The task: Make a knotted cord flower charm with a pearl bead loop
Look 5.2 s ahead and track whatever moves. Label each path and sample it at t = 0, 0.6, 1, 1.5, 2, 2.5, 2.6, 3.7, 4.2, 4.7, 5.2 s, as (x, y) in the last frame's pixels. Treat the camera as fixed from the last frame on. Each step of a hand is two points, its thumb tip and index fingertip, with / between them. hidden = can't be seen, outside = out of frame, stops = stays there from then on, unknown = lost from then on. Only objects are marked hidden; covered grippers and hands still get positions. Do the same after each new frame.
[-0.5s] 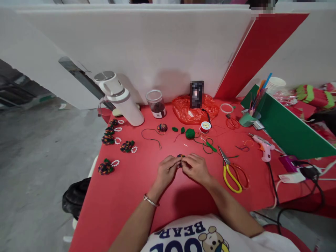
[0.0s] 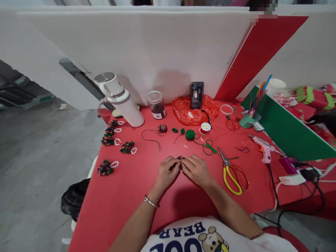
right hand: (183, 163)/(182, 164) (183, 164)/(180, 165) (182, 163)/(179, 158) (182, 163)/(179, 157) (182, 161)/(177, 159) (184, 160)/(179, 160) (184, 160)/(180, 160) (185, 157)/(184, 161) (184, 157)/(183, 159) stops

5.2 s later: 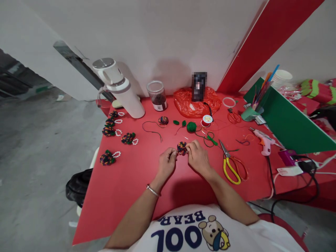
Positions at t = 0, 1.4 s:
dark multicolored knotted cord flower with pearl loop: (182, 148) (180, 154)
left hand: (176, 152)/(177, 156) (175, 152)/(185, 150)
right hand: (188, 148)/(185, 148) (182, 156)/(177, 156)

